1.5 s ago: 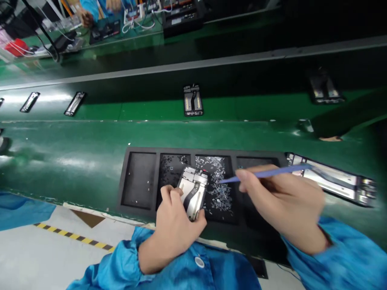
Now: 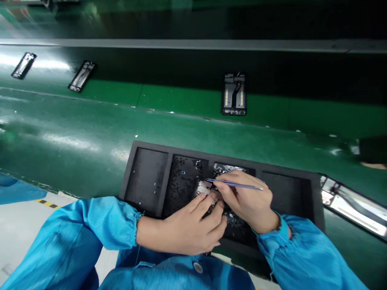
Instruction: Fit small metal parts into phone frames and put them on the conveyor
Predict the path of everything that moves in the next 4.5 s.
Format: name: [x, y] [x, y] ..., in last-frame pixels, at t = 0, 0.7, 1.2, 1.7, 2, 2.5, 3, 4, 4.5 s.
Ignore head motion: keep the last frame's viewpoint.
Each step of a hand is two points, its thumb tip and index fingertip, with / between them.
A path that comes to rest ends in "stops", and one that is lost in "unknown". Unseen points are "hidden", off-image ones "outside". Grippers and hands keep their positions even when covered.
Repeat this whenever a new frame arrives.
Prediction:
purple tweezers: [235, 184] [260, 191] [268, 190] [272, 187] [275, 184] [274, 181] [251, 180] [212, 153] [207, 161]
black and silver phone frame: [206, 205] [206, 207] [206, 208] [207, 208] [205, 210] [203, 210] [203, 213] hidden hidden
left hand: [221, 243]/[225, 216] [216, 247]/[225, 216] [215, 247]/[226, 217] [215, 248]/[225, 218] [213, 244]/[223, 206] [212, 240]/[221, 205] [212, 241]/[234, 216] unknown
right hand: [217, 179]/[216, 182] [241, 180]/[258, 189] [253, 177]/[268, 188] unknown

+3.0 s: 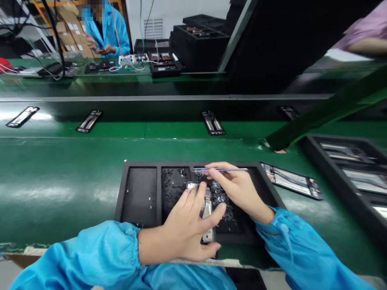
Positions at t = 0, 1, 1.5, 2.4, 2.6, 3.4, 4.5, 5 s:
purple tweezers: [220, 169] [190, 159] [188, 166] [223, 156] [220, 168] [217, 172] [230, 160] [232, 166]
black and silver phone frame: [200, 213] hidden hidden [201, 205] [206, 207] [207, 213] [210, 211] [211, 210]
right hand: [209, 168]/[205, 168] [183, 164]/[178, 163] [181, 172]/[177, 171] [209, 156]/[220, 153] [207, 167]/[219, 167] [206, 171]/[213, 174] [220, 159]/[219, 163] [223, 168]/[220, 174]

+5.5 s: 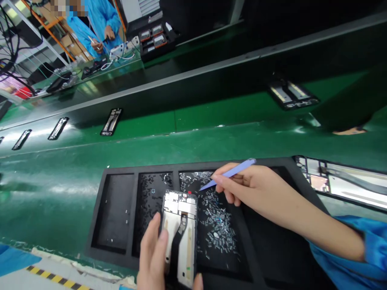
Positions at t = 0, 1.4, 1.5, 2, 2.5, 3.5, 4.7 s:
purple tweezers: [228, 175] [217, 189] [221, 182] [241, 165] [183, 184] [186, 194] [177, 185]
black and silver phone frame: [180, 239] [164, 116] stops
black and silver phone frame: [111, 122] [119, 119] [119, 118] [188, 261] [191, 253] [187, 247] [193, 241]
left hand: [185, 265]/[162, 227] [125, 118]/[118, 113] [127, 114]/[119, 110] [209, 258]/[171, 213] outside/[198, 246] [188, 287]/[187, 239] [184, 283]/[209, 279]
right hand: [210, 175]/[218, 192] [210, 195]/[204, 197] [213, 186]/[209, 191] [223, 170]/[220, 179] [175, 191]/[175, 198] [171, 203]/[172, 204] [169, 191]/[165, 189]

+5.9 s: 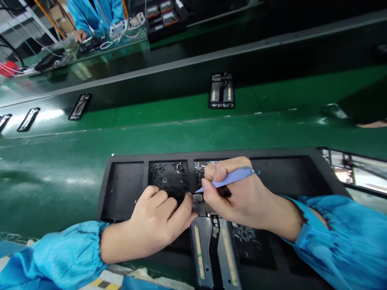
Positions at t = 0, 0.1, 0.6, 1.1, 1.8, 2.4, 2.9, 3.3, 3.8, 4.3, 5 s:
purple tweezers: [225, 180] [225, 180] [222, 188] [236, 165] [239, 158] [255, 178] [249, 179] [243, 187] [241, 188] [241, 203] [241, 227]
left hand: [193, 211]/[191, 197] [193, 211]/[191, 198] [194, 211]/[190, 198] [192, 211]/[190, 196] [191, 209]/[194, 192] [191, 210]/[192, 193] [192, 211]/[195, 194] [190, 214]/[189, 203] [189, 214]/[189, 202] [189, 214]/[188, 200] [179, 212]/[190, 195]
right hand: [203, 182]/[218, 190] [203, 182]/[219, 192] [204, 187]/[219, 199] [215, 167]/[226, 170] [218, 160]/[233, 161] [231, 178]/[244, 179] [229, 180]/[240, 181] [221, 188]/[217, 191] [215, 191]/[215, 193] unknown

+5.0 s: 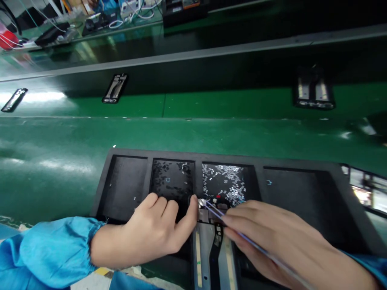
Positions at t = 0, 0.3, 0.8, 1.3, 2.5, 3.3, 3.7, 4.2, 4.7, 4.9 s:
purple tweezers: [254, 243] [289, 184] [274, 182] [270, 185] [336, 161] [282, 202] [270, 209] [347, 159] [237, 180] [241, 178]
black and silver phone frame: [215, 246] [214, 245] [214, 246] [215, 247] hidden [206, 58] [207, 79] stops
black and silver phone frame: [115, 88] [115, 88] [115, 88] [115, 88] [115, 88] [115, 88] [155, 54] [196, 229] [213, 242] [213, 241]
left hand: [181, 215]/[195, 198] [191, 219]/[195, 200] [192, 218]/[197, 197] [193, 217]/[197, 196] [205, 233]/[176, 178] [192, 84]/[182, 61] [152, 86]/[138, 72] [205, 255]/[193, 210] outside/[206, 222] outside/[206, 222]
right hand: [236, 230]/[217, 225] [254, 184]/[252, 196] [244, 180]/[258, 184] [243, 181]/[258, 185] [332, 156]/[278, 160] [258, 195]/[248, 191] [264, 199]/[237, 198] [297, 155]/[285, 184] [211, 170]/[232, 200] [213, 169]/[234, 201]

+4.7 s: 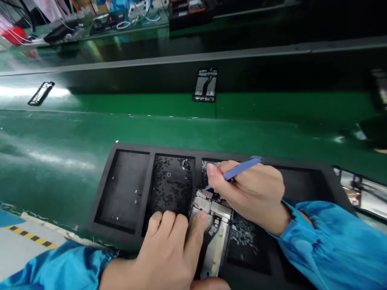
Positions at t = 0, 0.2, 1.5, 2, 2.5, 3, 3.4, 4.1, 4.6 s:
purple tweezers: [233, 172] [237, 171] [280, 164] [208, 174] [202, 178] [219, 174] [241, 171] [234, 170] [228, 169]
black and silver phone frame: [209, 236] [208, 234] [206, 230] [205, 229] [210, 231] [205, 231] [204, 225] stops
left hand: [228, 283]/[203, 214] [221, 277]/[202, 214] [188, 229]/[198, 213] [186, 233]/[195, 213] [199, 249]/[213, 235] [196, 240]/[200, 221] [193, 216]/[196, 190] stops
right hand: [209, 162]/[227, 192] [211, 162]/[229, 192] [217, 157]/[221, 170] [192, 174]/[185, 172] [187, 179]/[182, 180] [200, 177]/[195, 180] [215, 172]/[209, 181] [216, 169]/[207, 177] [217, 169]/[208, 174]

